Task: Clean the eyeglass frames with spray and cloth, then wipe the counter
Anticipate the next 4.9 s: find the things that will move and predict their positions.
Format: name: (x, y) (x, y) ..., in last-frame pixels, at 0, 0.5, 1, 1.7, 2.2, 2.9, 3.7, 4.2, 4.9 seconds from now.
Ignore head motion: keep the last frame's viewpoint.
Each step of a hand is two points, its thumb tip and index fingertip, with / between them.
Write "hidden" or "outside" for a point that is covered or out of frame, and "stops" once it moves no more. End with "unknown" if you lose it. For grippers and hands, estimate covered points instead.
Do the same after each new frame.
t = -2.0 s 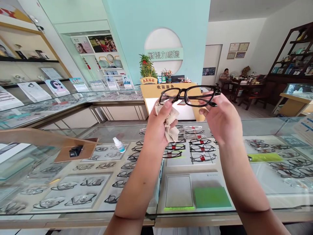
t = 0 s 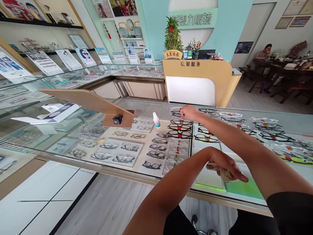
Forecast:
thin dark gray-framed eyeglasses: hidden hidden hidden (230, 108) (246, 135) (243, 134) (237, 136) (244, 136) (257, 129)
beige cleaning cloth: (223, 172) (222, 169) (219, 169) (233, 163) (239, 142) (241, 137) (237, 128) (234, 125) (255, 141)
left hand: (245, 189)/(229, 177) (238, 187)/(230, 176) (233, 190)/(240, 184) (242, 166)/(239, 164) (237, 135)/(230, 135) (236, 130)/(231, 131) (232, 131)/(227, 130) (225, 122)/(226, 122) (251, 139)/(241, 137)
right hand: (182, 118)/(182, 117) (181, 111)/(182, 113) (182, 113)/(181, 111) (230, 114)/(233, 111) (252, 134)/(248, 133) (254, 134)/(247, 137) (242, 138)/(239, 137) (249, 136)/(247, 139) (271, 129)/(261, 131)

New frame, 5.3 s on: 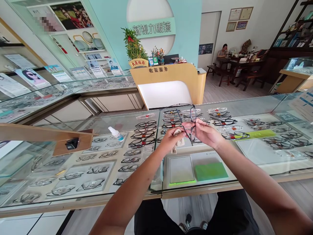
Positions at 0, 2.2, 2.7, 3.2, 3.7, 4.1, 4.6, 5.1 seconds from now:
thin dark gray-framed eyeglasses: (193, 124) (211, 113) (194, 124) (184, 133) (191, 125) (194, 124) (196, 122) (199, 120)
beige cleaning cloth: (178, 138) (186, 164) stops
small white spray bottle: (116, 134) hidden (165, 130) (173, 131) (177, 134) (154, 121) (119, 127) (120, 129)
right hand: (195, 124)/(197, 126) (212, 118)/(212, 116) (197, 128)/(196, 126) (188, 138)/(187, 135) (195, 129)/(194, 125) (197, 127)/(196, 125) (201, 124)/(199, 123) (204, 121)/(201, 121)

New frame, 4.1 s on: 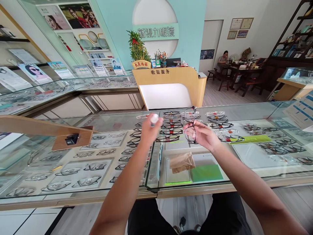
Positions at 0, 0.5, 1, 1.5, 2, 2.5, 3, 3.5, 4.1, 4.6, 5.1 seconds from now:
thin dark gray-framed eyeglasses: (191, 125) (193, 123) (196, 121) (199, 118) (198, 119) (197, 120) (190, 126) (189, 126) (191, 126) (193, 124) (193, 123)
beige cleaning cloth: (182, 163) (182, 163) (182, 163) (186, 162) (184, 162) (182, 147) (178, 135) (178, 136) (176, 132) (184, 137) (192, 142)
small white spray bottle: (154, 120) (120, 126) (120, 127) stops
left hand: (161, 119)/(159, 122) (127, 123)/(123, 123) (128, 115)/(120, 111) (187, 169)/(187, 162) (187, 156)/(185, 157) (182, 134)/(179, 136) (177, 125)/(174, 130) (174, 124)/(171, 128) (168, 121)/(169, 123) unknown
right hand: (194, 128)/(193, 125) (198, 125)/(196, 124) (200, 122)/(198, 122) (203, 121)/(201, 121) (202, 122)/(200, 121) (201, 121)/(199, 122) (193, 127)/(193, 127) (192, 128)/(192, 127) (191, 126)/(191, 127) (194, 124)/(194, 125) (194, 126)/(194, 128)

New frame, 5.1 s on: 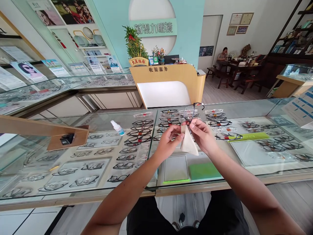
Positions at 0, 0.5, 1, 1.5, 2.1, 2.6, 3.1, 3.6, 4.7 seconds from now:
thin dark gray-framed eyeglasses: (189, 121) (183, 125) (185, 116) (182, 72) (179, 72) (178, 78) (185, 76) (180, 79) (183, 79)
beige cleaning cloth: (188, 141) (183, 141) (185, 134) (177, 100) (176, 105) (176, 103) (180, 107) (178, 104) (179, 107)
left hand: (186, 135)/(182, 131) (188, 136)/(186, 134) (188, 127)/(187, 125) (184, 83)/(181, 78) (170, 85)/(176, 81) (175, 83)/(177, 84) (190, 99)/(188, 86) (179, 88)/(183, 97) (188, 96)/(184, 91)
right hand: (191, 125)/(190, 127) (185, 129)/(185, 129) (189, 118)/(188, 120) (185, 73)/(182, 84) (176, 85)/(177, 80) (180, 81)/(179, 90) (191, 73)/(187, 83) (185, 76)/(182, 85) (185, 77)/(183, 86)

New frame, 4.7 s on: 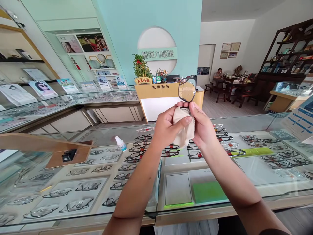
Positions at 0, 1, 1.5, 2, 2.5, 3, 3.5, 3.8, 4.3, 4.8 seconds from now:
thin dark gray-framed eyeglasses: (187, 103) (177, 114) (177, 112) (181, 116) (177, 116) (175, 115) (192, 109) (191, 111) (191, 115) (184, 104)
beige cleaning cloth: (184, 126) (169, 117) (172, 121) (173, 117) (168, 122) (171, 120) (160, 113) (154, 112) (164, 120) (153, 117)
left hand: (192, 117)/(188, 111) (163, 102)/(170, 108) (181, 112)/(173, 106) (176, 112)/(175, 109) (162, 104)/(169, 114) (171, 107)/(171, 109) (154, 98)/(161, 104) (169, 112)/(161, 97) (189, 129)/(176, 97) (178, 116)/(153, 90)
right hand: (189, 102)/(186, 108) (178, 118)/(182, 124) (179, 114)/(183, 123) (183, 112)/(185, 121) (177, 120)/(179, 128) (176, 119)/(175, 125) (195, 104)/(194, 113) (197, 106)/(196, 116) (194, 114)/(195, 124) (204, 108)/(205, 92)

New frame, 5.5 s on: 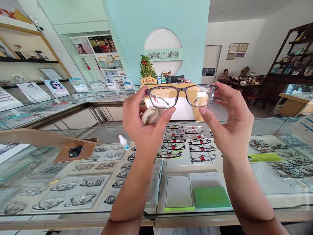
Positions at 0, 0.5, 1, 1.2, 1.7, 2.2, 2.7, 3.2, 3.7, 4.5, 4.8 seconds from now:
beige cleaning cloth: (152, 116) (154, 115) (156, 116) (156, 116) (155, 116) (153, 115) (154, 114) (154, 111) (156, 115) (159, 113) (160, 114)
left hand: (174, 111)/(147, 88) (175, 111)/(154, 87) (176, 109)/(156, 85) (175, 109)/(154, 84) (174, 109)/(153, 85) (173, 109)/(151, 85) (173, 107)/(152, 87) (171, 106)/(152, 86) (175, 110)/(151, 89) (176, 108)/(154, 86) (178, 111)/(156, 88)
right hand: (204, 110)/(214, 82) (203, 109)/(211, 84) (200, 109)/(209, 88) (200, 109)/(210, 89) (200, 110)/(209, 88) (199, 110)/(208, 87) (199, 109)/(212, 83) (195, 112)/(214, 81) (208, 103)/(207, 91) (219, 99)/(212, 94) (220, 96)/(215, 97)

